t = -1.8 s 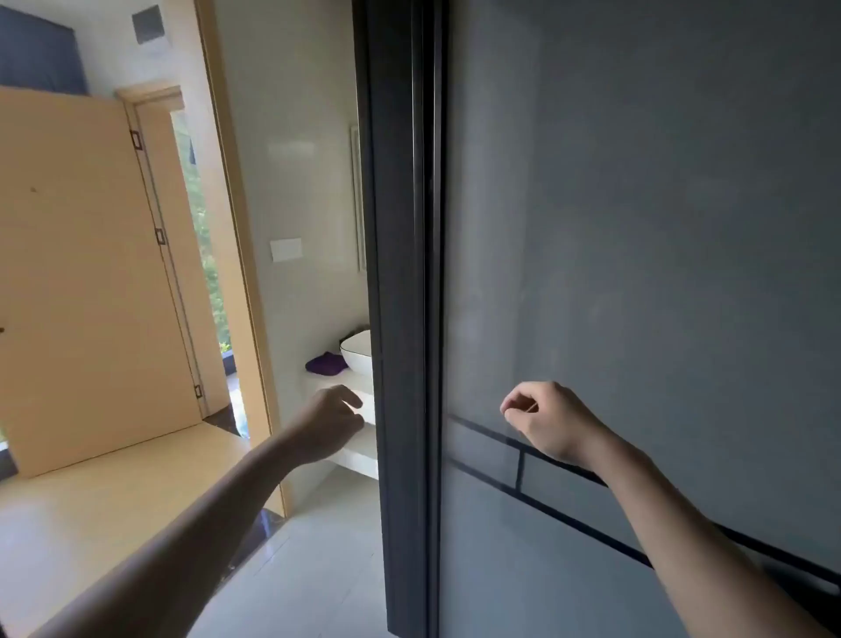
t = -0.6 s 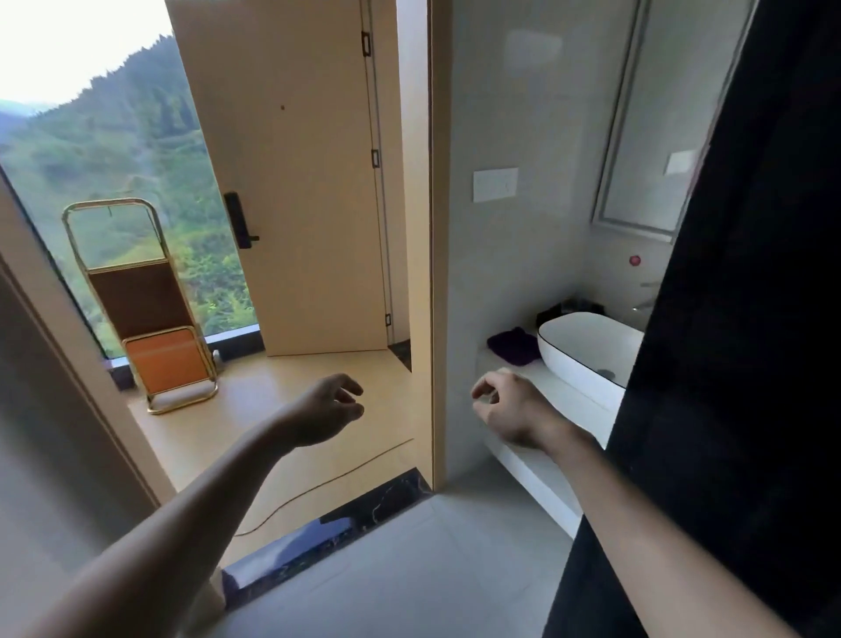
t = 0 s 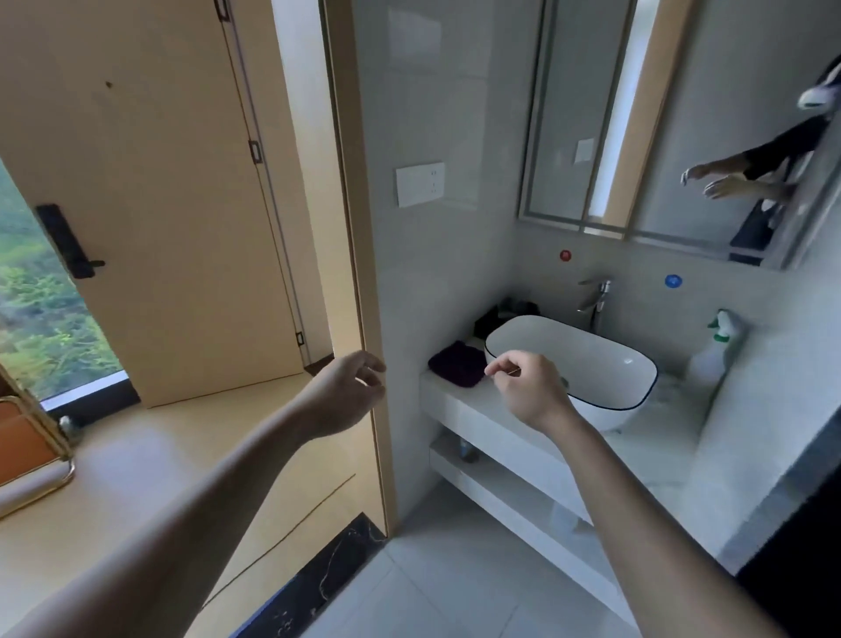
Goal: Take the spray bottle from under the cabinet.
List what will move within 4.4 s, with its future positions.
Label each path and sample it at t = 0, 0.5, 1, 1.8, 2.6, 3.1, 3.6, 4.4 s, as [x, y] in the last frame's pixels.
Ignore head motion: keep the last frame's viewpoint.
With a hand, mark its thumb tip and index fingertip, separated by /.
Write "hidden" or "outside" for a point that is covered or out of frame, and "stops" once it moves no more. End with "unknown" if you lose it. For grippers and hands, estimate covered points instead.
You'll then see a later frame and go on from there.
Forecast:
translucent white spray bottle with green trigger: [564, 518] [564, 518] [564, 518] [564, 518] [564, 518] [564, 501] [557, 523] [541, 563]
left hand: [380, 385]/[384, 369] [418, 344]/[420, 332] [482, 397]/[489, 400] [502, 500]/[511, 507] [536, 510]/[544, 495] unknown
right hand: [500, 375]/[487, 379] [511, 350]/[503, 348] [547, 441]/[540, 441] [546, 530]/[553, 525] [565, 519]/[587, 529] [562, 495]/[584, 501] [560, 509]/[568, 518] [566, 565]/[558, 567]

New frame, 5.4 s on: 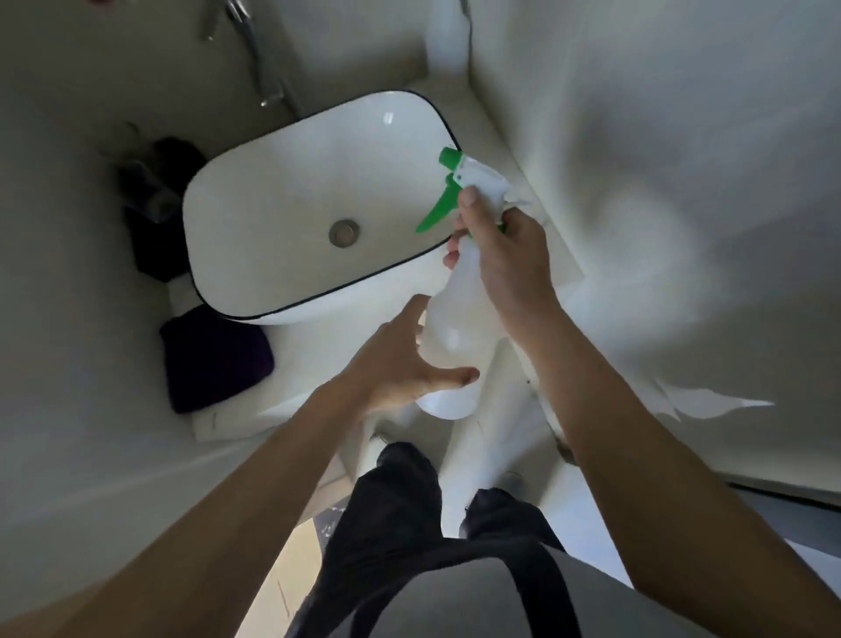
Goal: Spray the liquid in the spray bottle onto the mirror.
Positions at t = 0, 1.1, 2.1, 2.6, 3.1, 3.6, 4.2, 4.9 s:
translucent white spray bottle with green trigger: [467, 300] [314, 177] [342, 171] [357, 166] [358, 169] stops
left hand: [479, 378]/[447, 313] [238, 97]/[246, 76] [255, 80]/[258, 70] [269, 63]/[278, 58] [272, 76]/[285, 73] [247, 67]/[277, 62] [243, 63]/[288, 92] [264, 60]/[290, 79]
right hand: [465, 191]/[455, 233] [246, 77]/[276, 130] [287, 55]/[313, 144] [306, 45]/[325, 138] [305, 48]/[321, 138] [308, 51]/[329, 139] [307, 52]/[322, 137] [308, 50]/[321, 137]

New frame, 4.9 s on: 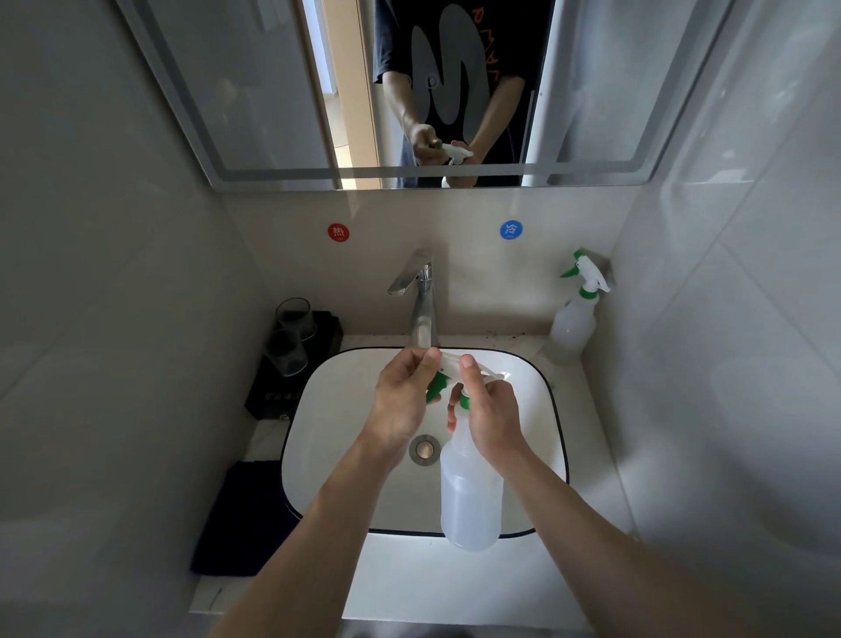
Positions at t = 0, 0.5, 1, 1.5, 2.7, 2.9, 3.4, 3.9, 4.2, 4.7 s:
translucent white spray bottle with green trigger: [470, 466] [472, 464] [472, 468] [472, 479] [446, 445] [414, 399] [430, 382] [478, 398] [545, 398] [602, 397]
left hand: [431, 349]/[444, 368] [434, 356]/[452, 357] [435, 345]/[452, 355] [432, 462]/[458, 432] [486, 473]/[449, 406] [455, 428]/[434, 353] [453, 385]/[460, 352] [530, 441]/[526, 359] [586, 447]/[595, 359] [647, 457]/[636, 363]
right hand: [468, 357]/[447, 406] [469, 355]/[447, 400] [464, 360]/[445, 400] [457, 415]/[432, 380] [421, 348]/[416, 351] [367, 298]/[378, 288] [414, 240]/[417, 286] [492, 216]/[477, 276] [594, 218]/[562, 275] [658, 208]/[616, 269]

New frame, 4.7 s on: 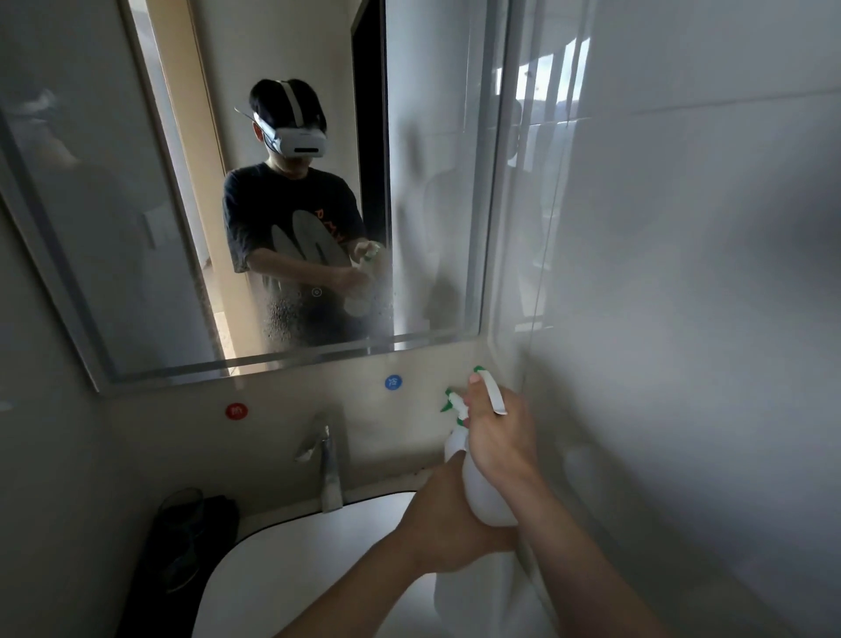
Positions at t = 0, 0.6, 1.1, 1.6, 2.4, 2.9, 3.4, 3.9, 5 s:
translucent white spray bottle with green trigger: [484, 505] [494, 470] [496, 443] [504, 377] [517, 320] [519, 244] [517, 199] [517, 142] [483, 64]
left hand: [522, 542]/[499, 473] [525, 506]/[508, 431] [530, 479]/[508, 402] [536, 411]/[512, 350] [550, 355]/[518, 298] [560, 270]/[517, 216] [566, 223]/[525, 162] [570, 163]/[528, 103] [546, 63]/[490, 7]
right hand: [478, 373]/[469, 411] [498, 343]/[483, 381] [507, 313]/[495, 346] [521, 240]/[506, 285] [537, 167]/[512, 214] [530, 55]/[517, 131] outside/[514, 71] outside outside

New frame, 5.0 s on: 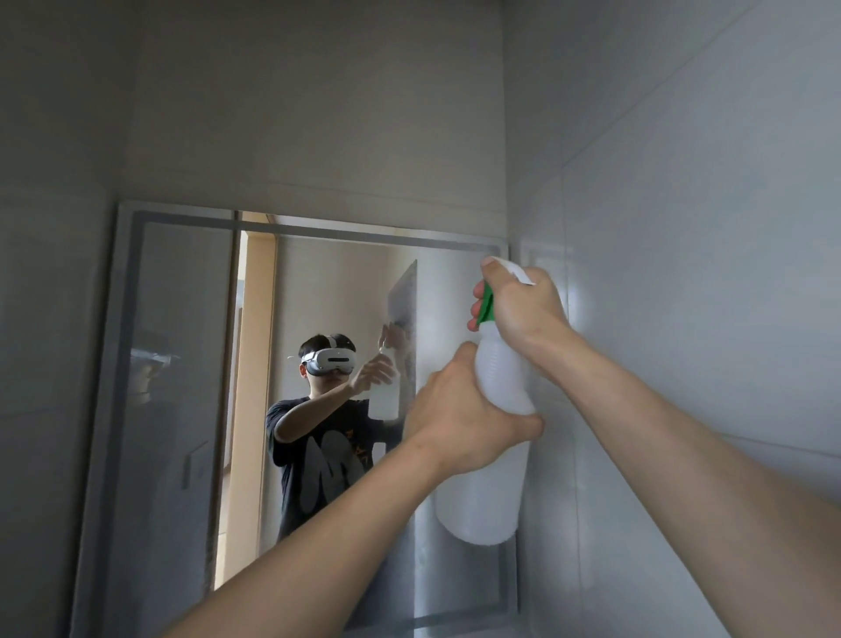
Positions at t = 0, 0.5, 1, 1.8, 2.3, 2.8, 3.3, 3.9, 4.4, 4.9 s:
translucent white spray bottle with green trigger: [497, 410] [457, 421] [446, 441] [449, 555] [456, 629] outside outside outside outside outside
left hand: [545, 424]/[498, 376] [500, 440]/[454, 387] [490, 464]/[449, 399] [499, 586]/[459, 500] outside/[458, 565] outside/[444, 630] outside outside outside outside
right hand: [485, 259]/[478, 292] [451, 276]/[442, 312] [449, 299]/[438, 329] [430, 402]/[423, 433] [426, 463]/[421, 503] [411, 522]/[410, 567] [413, 587]/[403, 631] [371, 595]/outside [315, 609]/outside [286, 634]/outside

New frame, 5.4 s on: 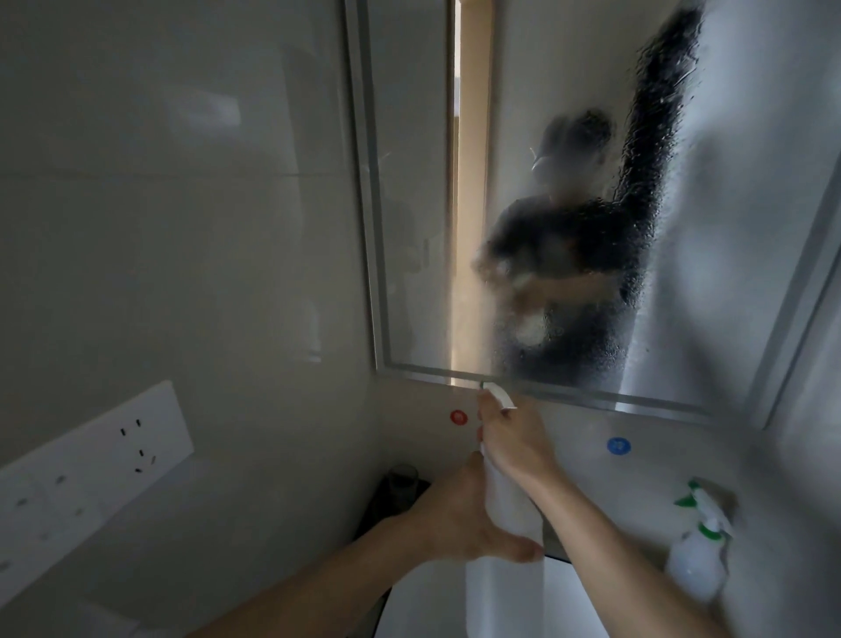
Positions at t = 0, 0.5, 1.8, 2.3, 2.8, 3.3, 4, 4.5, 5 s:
translucent white spray bottle with green trigger: [507, 524] [473, 526] [447, 433] [443, 395] [439, 354] [437, 315] [433, 230] [433, 205] [440, 154]
left hand: [543, 554]/[520, 454] [509, 552]/[486, 469] [478, 416]/[461, 369] [479, 442]/[458, 343] [476, 393]/[454, 334] [479, 344]/[457, 298] [478, 253]/[447, 203] [478, 227]/[443, 176] [485, 171]/[446, 129]
right hand: [484, 388]/[478, 425] [444, 396]/[440, 433] [433, 304]/[428, 337] [432, 256]/[425, 294] [424, 203]/[414, 240] [431, 153]/[421, 195] [426, 7]/[413, 71] outside/[416, 48] outside

